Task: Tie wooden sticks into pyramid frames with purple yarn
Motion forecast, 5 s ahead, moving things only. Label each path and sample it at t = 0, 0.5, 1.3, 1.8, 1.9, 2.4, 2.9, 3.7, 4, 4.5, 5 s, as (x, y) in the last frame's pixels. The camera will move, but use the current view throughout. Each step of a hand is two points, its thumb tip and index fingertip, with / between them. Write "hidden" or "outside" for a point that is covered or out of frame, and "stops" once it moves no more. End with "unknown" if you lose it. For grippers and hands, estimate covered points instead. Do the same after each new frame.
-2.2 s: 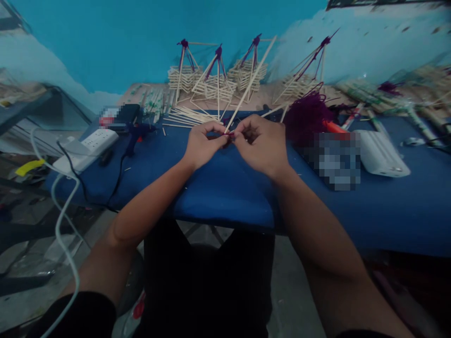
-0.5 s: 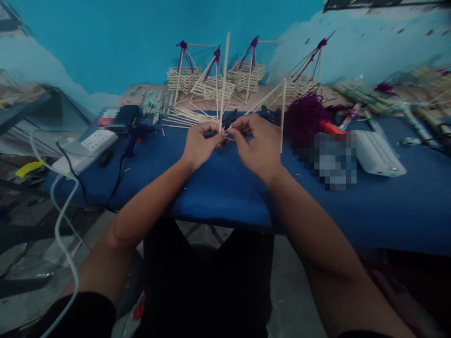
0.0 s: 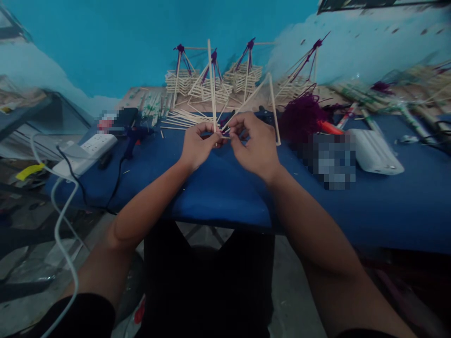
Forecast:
left hand: (221, 133)/(217, 134) (221, 130)/(216, 132) (221, 130)/(218, 133) (220, 130)/(217, 134) (221, 131)/(218, 134) (225, 140)/(223, 141) (224, 136)/(221, 137) stops
right hand: (231, 136)/(226, 129) (230, 132)/(227, 129) (228, 135)/(225, 138) (229, 141)/(228, 144) (230, 139)/(230, 143) (227, 134)/(231, 136) (231, 132)/(227, 129) (227, 136)/(227, 138) (227, 136)/(227, 135) (228, 140)/(229, 132) (228, 139)/(230, 131)

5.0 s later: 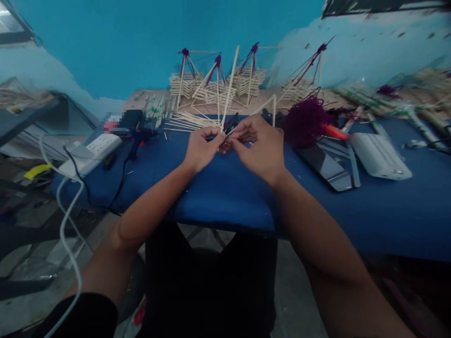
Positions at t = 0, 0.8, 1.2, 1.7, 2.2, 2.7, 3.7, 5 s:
left hand: (226, 134)/(224, 139) (230, 133)/(224, 139) (225, 145)/(223, 141) (225, 143)/(223, 144) (224, 142)/(223, 142) (225, 143)/(224, 143) (222, 145)/(219, 134) (225, 147)/(224, 138)
right hand: (232, 141)/(233, 133) (229, 139)/(228, 137) (229, 140)/(229, 137) (232, 142)/(226, 142) (230, 146)/(228, 140) (230, 143)/(226, 141) (232, 141)/(226, 139) (232, 141)/(227, 143)

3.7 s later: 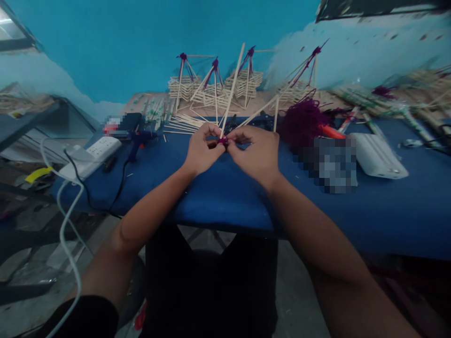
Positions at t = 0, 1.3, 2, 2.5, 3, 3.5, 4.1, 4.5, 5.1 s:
left hand: (220, 147)/(218, 136) (223, 148)/(223, 140) (224, 146)/(224, 140) (224, 145)/(227, 144) (223, 145)/(222, 146) (220, 139)/(213, 140) (233, 143)/(229, 139) (226, 138)/(222, 139) (226, 136)/(221, 130)
right hand: (230, 143)/(224, 141) (230, 142)/(225, 145) (228, 139)/(229, 145) (221, 138)/(231, 146) (227, 141)/(227, 146) (230, 140)/(227, 143) (225, 137)/(228, 146) (229, 137)/(227, 142) (231, 138)/(226, 132)

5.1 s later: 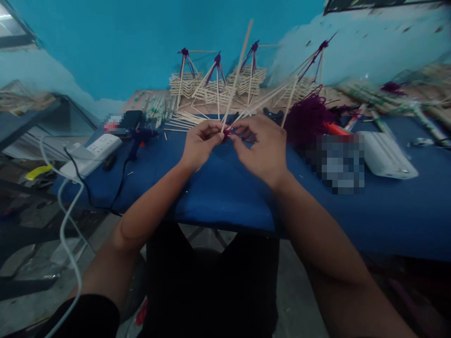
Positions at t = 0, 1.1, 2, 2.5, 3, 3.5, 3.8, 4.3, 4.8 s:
wooden stick pyramid frame with purple yarn knot: (248, 109) (256, 112) (242, 121) (241, 124) (237, 132) (242, 134) (243, 135) stops
left hand: (227, 134)/(223, 128) (232, 134)/(219, 110) (222, 128)/(213, 112) (221, 127)/(216, 118) (220, 141)/(222, 128) (225, 142)/(222, 140) (225, 144)/(223, 138) (224, 147)/(224, 141) (230, 151)/(227, 145)
right hand: (233, 136)/(228, 130) (239, 130)/(237, 129) (228, 137)/(226, 134) (234, 137)/(226, 137) (237, 142)/(228, 140) (228, 143)/(222, 148) (226, 145)/(223, 144) (231, 144)/(228, 145) (231, 143)/(229, 139)

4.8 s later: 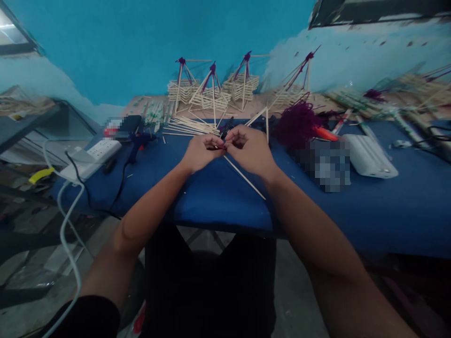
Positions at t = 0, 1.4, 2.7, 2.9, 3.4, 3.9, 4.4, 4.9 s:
left hand: (226, 154)/(223, 148) (223, 142)/(222, 144) (221, 151)/(220, 152) (221, 152)/(221, 151) (218, 152)/(220, 152) (220, 151)/(221, 151) (221, 147)/(222, 148) (223, 153)/(222, 151)
right hand: (226, 146)/(224, 143) (228, 142)/(226, 146) (226, 149)/(223, 152) (225, 149)/(224, 149) (226, 150)/(223, 150) (228, 149)/(223, 152) (219, 146)/(227, 151) (218, 149)/(228, 150)

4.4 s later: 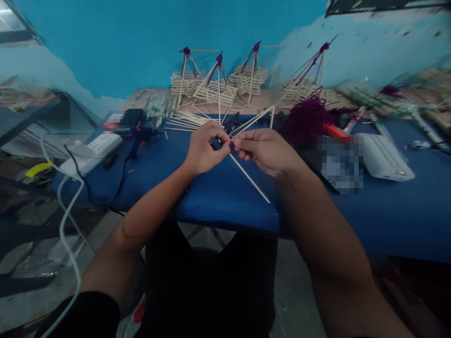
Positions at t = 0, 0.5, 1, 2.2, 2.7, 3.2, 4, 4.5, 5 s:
wooden stick pyramid frame with purple yarn knot: (247, 138) (246, 137) (247, 138) (244, 137) (244, 135) (244, 136) (233, 150) stops
orange utility knife: (338, 132) (338, 132) (338, 132) (338, 132) (338, 132) (338, 132) (338, 132) (356, 112) (359, 103)
left hand: (226, 143)/(227, 145) (227, 150)/(227, 148) (225, 145)/(224, 146) (221, 144)/(218, 145) (223, 136)/(217, 135) (227, 135)/(218, 127) (217, 139)/(218, 139) (220, 137)/(218, 138) (206, 161)/(212, 161)
right hand: (224, 143)/(232, 148) (223, 145)/(233, 146) (226, 142)/(231, 148) (232, 146)/(229, 150) (230, 140)/(230, 141) (226, 139)/(227, 139) (307, 104)/(308, 105) (326, 131)/(338, 124) unknown

